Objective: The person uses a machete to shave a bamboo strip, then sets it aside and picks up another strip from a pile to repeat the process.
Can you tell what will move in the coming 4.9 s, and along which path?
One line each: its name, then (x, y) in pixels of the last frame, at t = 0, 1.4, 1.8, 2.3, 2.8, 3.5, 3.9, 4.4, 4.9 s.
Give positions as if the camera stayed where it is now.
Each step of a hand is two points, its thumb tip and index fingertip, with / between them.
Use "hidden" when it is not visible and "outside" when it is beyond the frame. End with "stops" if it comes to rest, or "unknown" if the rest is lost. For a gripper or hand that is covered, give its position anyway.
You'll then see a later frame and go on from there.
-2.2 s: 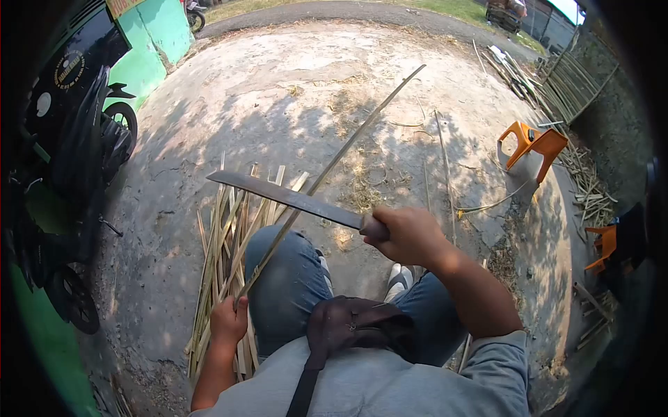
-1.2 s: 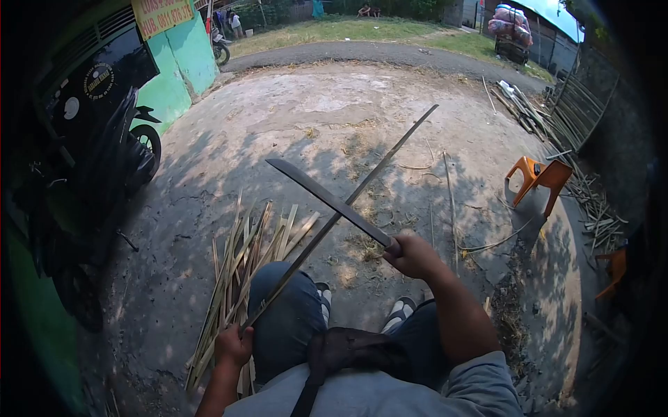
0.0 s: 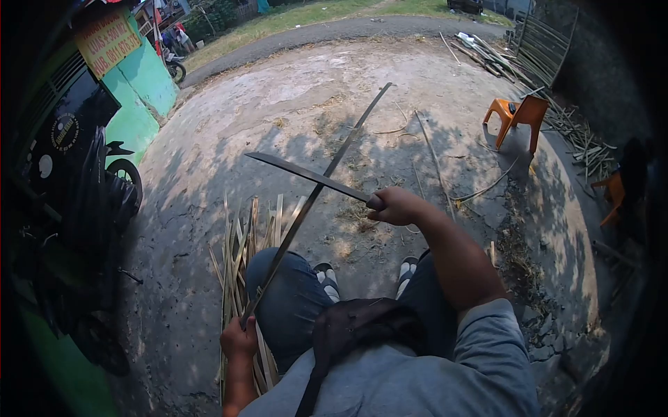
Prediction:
machete with wooden handle: (317, 178) (301, 215) (291, 220) (284, 219) (287, 221) (288, 198) (282, 243) (290, 218) (316, 158)
long thin bamboo strip: (314, 195) (305, 207) (307, 202) (303, 199) (307, 200) (297, 188) (300, 194) (302, 196) (307, 192)
left hand: (254, 316)/(244, 327) (251, 330)/(249, 341) (251, 328)/(251, 339) (252, 328)/(252, 340) (252, 327)/(252, 338) (246, 324)/(254, 346) (247, 323)/(254, 346) (247, 324)/(253, 346) (248, 324)/(253, 339)
right hand: (371, 218)/(375, 209) (365, 235)/(374, 222) (355, 220)/(363, 208) (345, 227)/(354, 212) (349, 226)/(360, 212) (352, 216)/(363, 202) (344, 243)/(354, 226) (350, 232)/(364, 217) (361, 198)/(377, 193)

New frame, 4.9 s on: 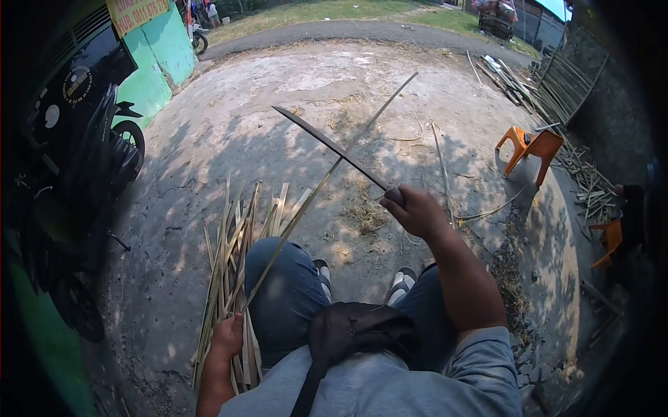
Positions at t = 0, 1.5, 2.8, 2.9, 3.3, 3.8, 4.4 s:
machete with wooden handle: (341, 153) (365, 149) (347, 159) (372, 141) (296, 240) (340, 168) (351, 159)
long thin bamboo strip: (320, 186) (331, 193) (332, 191) (333, 194) (330, 196) stops
right hand: (381, 203)/(396, 200) (404, 198)/(411, 194) (396, 199)/(400, 197) (403, 197)/(406, 194) (368, 235)/(372, 233) (390, 216)/(392, 210) (396, 208)/(397, 205)

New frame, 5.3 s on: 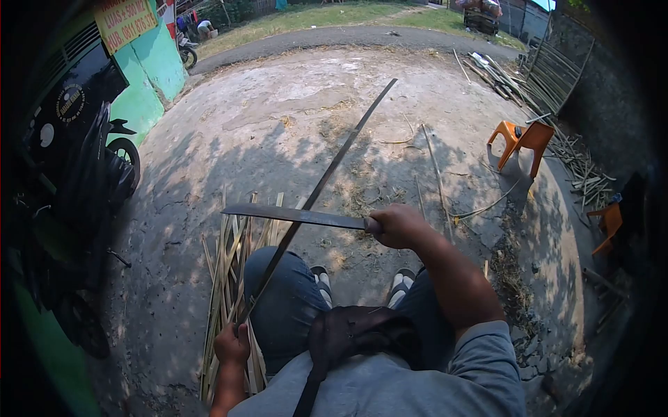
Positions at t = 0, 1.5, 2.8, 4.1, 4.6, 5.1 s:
machete with wooden handle: (306, 217) (292, 239) (301, 223) (302, 220) (325, 168) (312, 178)
long thin bamboo strip: (314, 196) (328, 216) (325, 215) (333, 211) (332, 205) (328, 201)
left hand: (245, 324)/(238, 332) (254, 331)/(247, 343) (255, 331)/(248, 342) stops
right hand: (375, 230)/(377, 227) (364, 238)/(367, 234) (372, 229)/(374, 228) (374, 229)/(377, 227) (380, 210)/(381, 208) (375, 206)/(379, 205)

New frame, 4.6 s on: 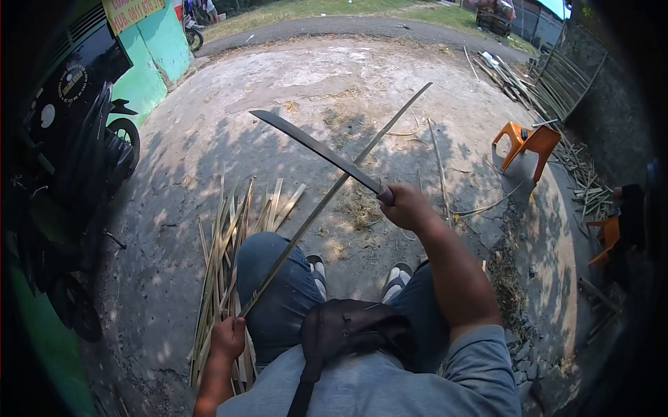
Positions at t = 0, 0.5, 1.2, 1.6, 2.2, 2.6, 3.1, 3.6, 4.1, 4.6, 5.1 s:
machete with wooden handle: (328, 154) (313, 164) (332, 152) (303, 196) (300, 205) (329, 156) (298, 200) (304, 201) (306, 202) (340, 160) (306, 180)
long thin bamboo strip: (332, 193) (328, 189) (328, 195) (332, 190) (326, 193) (326, 183) (321, 181) (322, 187) (325, 185) (319, 190) (317, 198)
right hand: (383, 201)/(383, 199) (377, 197)/(381, 197) (385, 194)/(388, 194) (375, 220)/(375, 216) (373, 213)/(375, 211) (387, 203)/(388, 203) (372, 211)/(376, 212) (375, 210)/(381, 212) (378, 210)/(384, 211) (397, 199)/(397, 199) (373, 209)/(372, 207)

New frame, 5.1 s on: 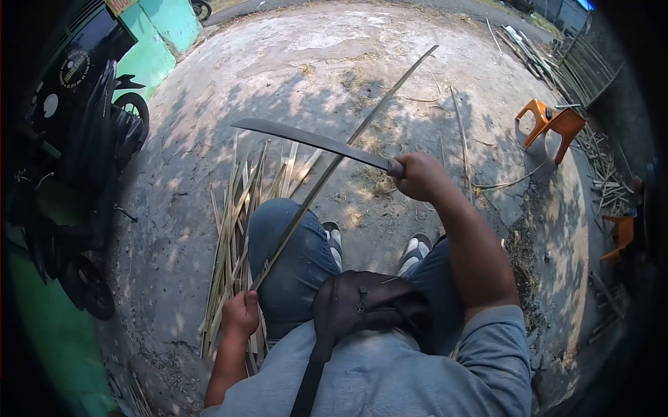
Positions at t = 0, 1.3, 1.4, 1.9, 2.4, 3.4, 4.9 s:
machete with wooden handle: (324, 143) (304, 187) (310, 169) (318, 166) (372, 103) (302, 195) (325, 142)
long thin bamboo strip: (336, 163) (347, 172) (347, 168) (354, 174) (351, 170) (356, 153) (342, 155)
left hand: (255, 292)/(249, 304) (250, 291)/(242, 301) (251, 291)/(242, 303) (251, 289)/(240, 300) (251, 287)/(240, 299) (248, 286)/(245, 298) (243, 283)/(246, 304)
right hand: (397, 176)/(396, 174) (388, 198)/(387, 197) (393, 190)/(391, 187) (391, 196)/(392, 193) (415, 167)/(415, 163) (388, 202)/(386, 199) (401, 175)/(403, 170)

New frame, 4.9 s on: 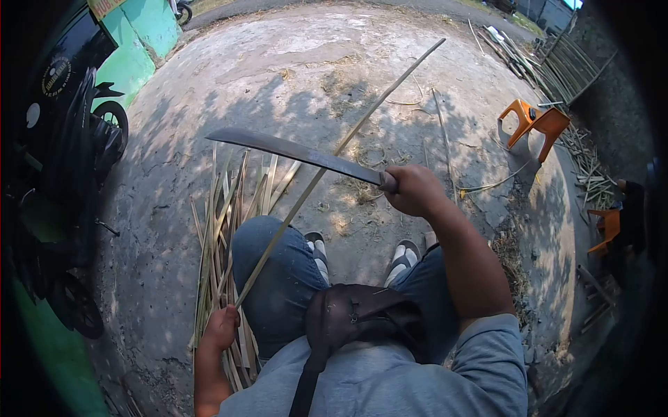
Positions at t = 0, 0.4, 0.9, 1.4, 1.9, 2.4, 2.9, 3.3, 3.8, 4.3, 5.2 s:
machete with wooden handle: (308, 155) (307, 171) (346, 115) (315, 149) (285, 221) (324, 139) (363, 97) (290, 205) (352, 111) (297, 173) (348, 113)
long thin bamboo strip: (326, 167) (329, 165) (322, 151) (315, 139) (317, 145) (320, 144) (324, 154) (324, 152) (320, 155) (320, 142) (323, 149)
right hand: (389, 188)/(390, 184) (387, 208)/(388, 201) (403, 176)/(405, 173) (393, 186)/(390, 183) (374, 218)/(372, 216) (396, 191)/(394, 186) (408, 165)/(406, 163) (376, 213)/(374, 210) (400, 176)/(398, 172) (385, 194)/(384, 192) (406, 174)/(402, 168)

